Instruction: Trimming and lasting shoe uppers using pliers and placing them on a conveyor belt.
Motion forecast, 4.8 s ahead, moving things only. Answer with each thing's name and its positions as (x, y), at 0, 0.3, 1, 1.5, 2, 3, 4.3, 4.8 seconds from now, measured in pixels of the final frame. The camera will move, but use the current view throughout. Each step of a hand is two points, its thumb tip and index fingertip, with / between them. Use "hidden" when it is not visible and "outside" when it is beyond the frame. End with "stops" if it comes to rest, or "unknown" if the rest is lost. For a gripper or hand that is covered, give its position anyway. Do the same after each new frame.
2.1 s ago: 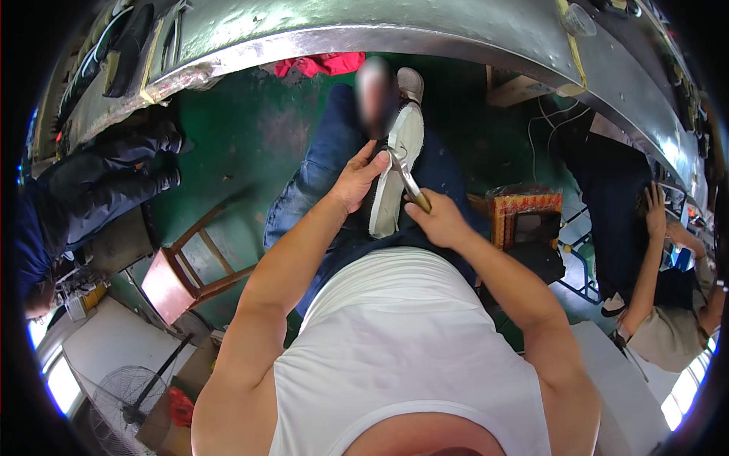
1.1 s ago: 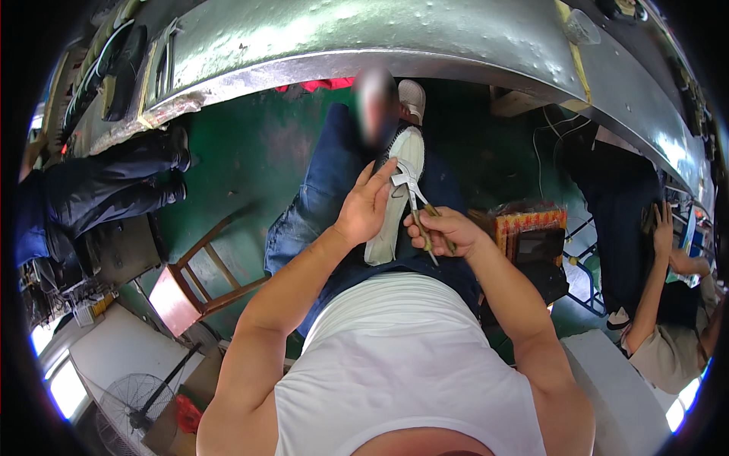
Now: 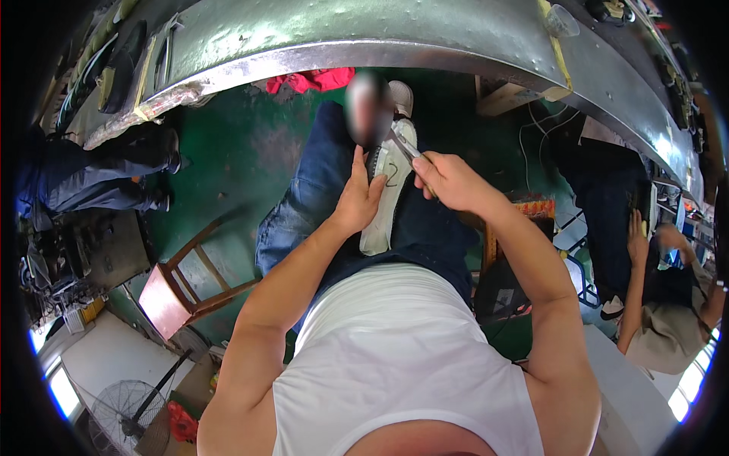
lasting pliers with yellow handles: (412, 157) (403, 175) (395, 221) (413, 241) (398, 247) (406, 232) (506, 35) (506, 35)
black lasted shoe, insole marked 2: (387, 186) (387, 187) (386, 187) (389, 187) (389, 192) (397, 185) (411, 48) (436, 19)
left hand: (381, 176)/(358, 146) (385, 179)/(365, 149) (391, 179)/(381, 155) (391, 192)/(379, 156) (383, 207)/(369, 170) (388, 247)/(365, 188) (360, 9)/outside outside
right hand: (412, 167)/(423, 186) (408, 190)/(421, 199) (417, 235)/(419, 223) (419, 267)/(425, 264) (425, 268)/(426, 256) (414, 252)/(429, 249) (406, 137)/(448, 23) (393, 80)/outside

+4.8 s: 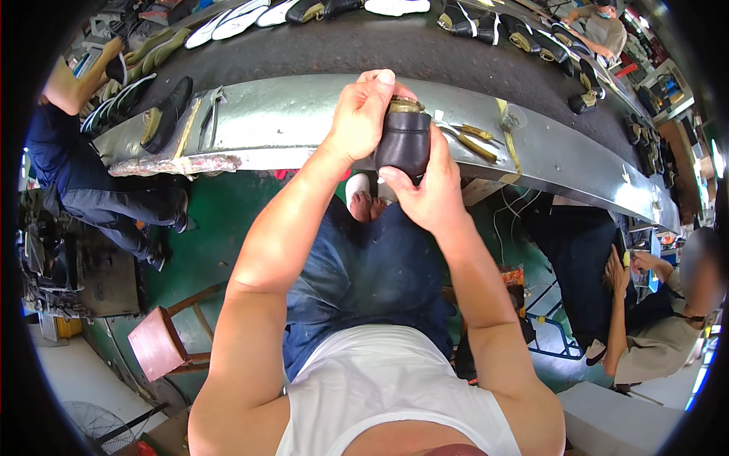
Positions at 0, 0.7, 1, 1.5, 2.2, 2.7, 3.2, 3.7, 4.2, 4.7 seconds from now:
lasting pliers with yellow handles: (467, 137) (467, 137) (467, 137) (467, 137) (467, 137) (459, 154) (433, 270) (390, 262) (388, 294) (381, 294)
black lasted shoe, insole marked 2: (403, 137) (515, 63) (534, 86) (548, 83) stops
black lasted shoe, scribbled white insole: (398, 6) (398, 6) (398, 6) (406, 6) (306, 47) (353, 287) (355, 270) (345, 276) (369, 270) (369, 274)
black lasted shoe with white insole: (485, 25) (485, 25) (485, 25) (495, 20) (499, 39) stops
left hand: (387, 73)/(409, 102) (353, 92)/(351, 85) (355, 88)/(353, 75) (389, 10)/outside (285, 81)/(282, 81) (354, 302)/(341, 272) (367, 236)/(354, 200) (344, 253)/(332, 224) (368, 303)/(347, 260) (362, 294)/(351, 266)
right hand: (376, 178)/(420, 117) (540, 68)/(535, 64) (526, 91)/(542, 90) (499, 31)/(512, 34) (378, 47)/(384, 49) (456, 183)/(462, 155) (428, 282)/(428, 284) (393, 280)/(393, 275) (410, 306)/(407, 288) (398, 305)/(401, 299)

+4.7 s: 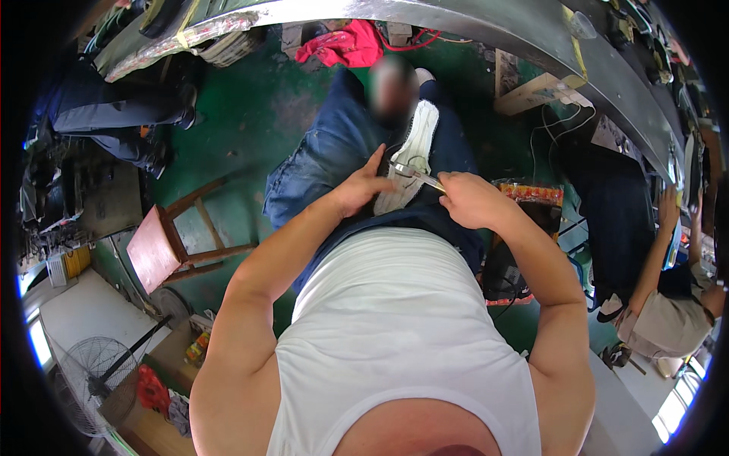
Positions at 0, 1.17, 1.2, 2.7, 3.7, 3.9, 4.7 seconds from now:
lasting pliers with yellow handles: (426, 179) (424, 159) (425, 156) (449, 172) (441, 155) (430, 152) (447, 172)
left hand: (398, 179)/(385, 148) (402, 160)/(382, 138) (402, 160)/(383, 138) (411, 176)/(407, 129) (412, 176)/(402, 129) (386, 125)/(407, 134) (420, 134)/(412, 134)
right hand: (440, 197)/(443, 191) (434, 172)/(447, 177) (432, 171)/(447, 175) (457, 201)/(457, 194) (451, 183)/(457, 180) (438, 176)/(450, 177) (450, 184)/(438, 189)

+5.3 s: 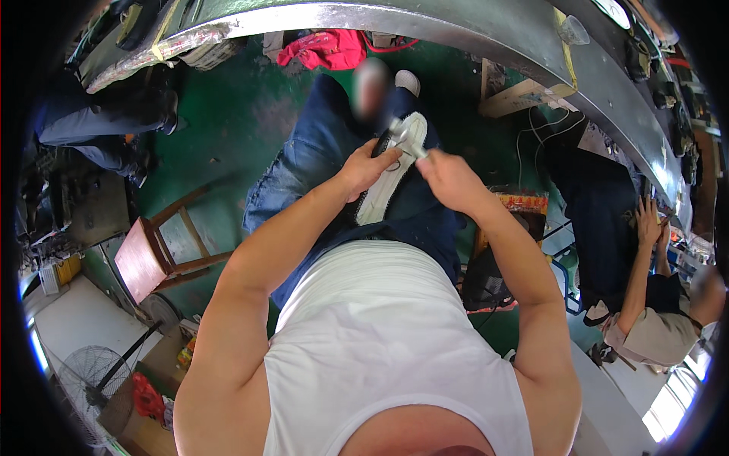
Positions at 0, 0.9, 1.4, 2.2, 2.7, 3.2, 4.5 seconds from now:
lasting pliers with yellow handles: (412, 145) (497, 19) outside outside outside outside (455, 136)
black lasted shoe, scribbled white insole: (391, 169) (328, 35) outside outside outside stops
black lasted shoe, insole marked 5: hidden outside outside outside outside outside (354, 121)
left hand: (399, 152)/(385, 145) (319, 8)/(314, 8) outside outside outside outside (357, 82)/(329, 38)
right hand: (419, 159)/(430, 168) (501, 26)/(495, 44) outside outside outside outside (441, 171)/(443, 158)

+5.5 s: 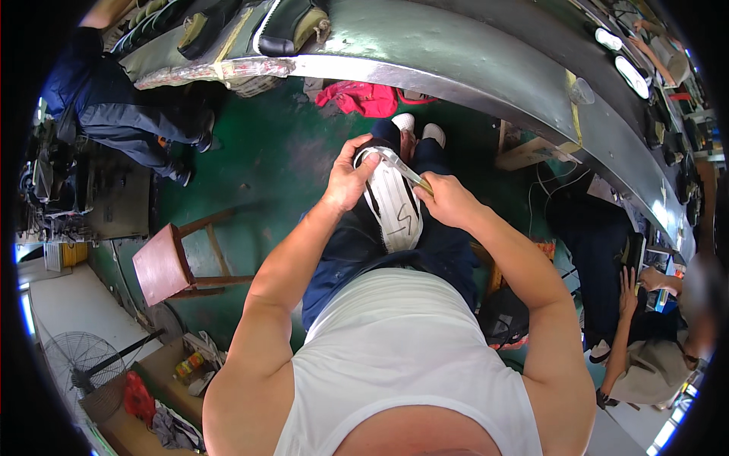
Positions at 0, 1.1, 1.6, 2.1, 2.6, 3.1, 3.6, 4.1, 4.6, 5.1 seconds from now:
lasting pliers with yellow handles: (408, 172) (431, 144) (456, 207) (435, 232) (427, 232) (442, 208) (434, 181) (449, 200) (483, 214) (445, 216)
black lasted shoe, insole marked 5: (391, 196) (410, 209) (422, 207) (424, 208) (420, 201) (426, 200) (421, 201) (424, 198) (418, 186) (418, 207)
left hand: (378, 157)/(372, 138) (412, 213)/(388, 171) (396, 210)/(403, 205) (403, 242)/(393, 196) (390, 195)/(392, 191) (411, 213)/(416, 187) (419, 220)/(419, 191) (406, 242)/(396, 191) (450, 139)/(434, 130) (396, 204)/(395, 203)
right hand: (416, 193)/(425, 193) (423, 167)/(422, 160) (435, 221)/(434, 211) (456, 253)/(453, 242) (453, 249)/(452, 236) (457, 223)/(461, 219) (440, 192)/(448, 197) (452, 221)/(452, 233) (478, 230)/(470, 231) (453, 242)/(454, 239)

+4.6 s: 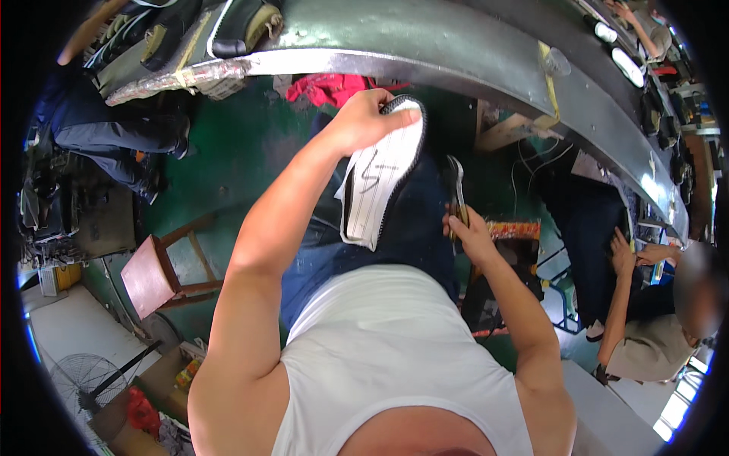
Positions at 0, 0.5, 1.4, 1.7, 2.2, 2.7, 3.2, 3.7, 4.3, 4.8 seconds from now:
lasting pliers with yellow handles: (458, 196) (417, 201) (408, 186) (409, 199) (410, 162) (406, 163) (412, 195) (417, 208) (395, 224) (383, 224)
black lasted shoe, insole marked 5: (380, 173) (385, 196) (387, 194) (386, 197) stops
left hand: (412, 121)/(396, 113) (365, 193)/(365, 193) (383, 183)/(372, 162) (381, 184)/(379, 154) (383, 187)/(393, 168) (386, 189)/(367, 164) (385, 189)/(380, 169) (384, 189)/(383, 176) stops
right hand: (453, 213)/(446, 215) (426, 228)/(429, 224) (421, 207)/(426, 192) (401, 210)/(399, 217) (414, 175)/(425, 194) (415, 177)/(421, 195) (413, 212)/(414, 224) (415, 231)/(423, 239) (417, 239)/(422, 235) (414, 239)/(409, 230)

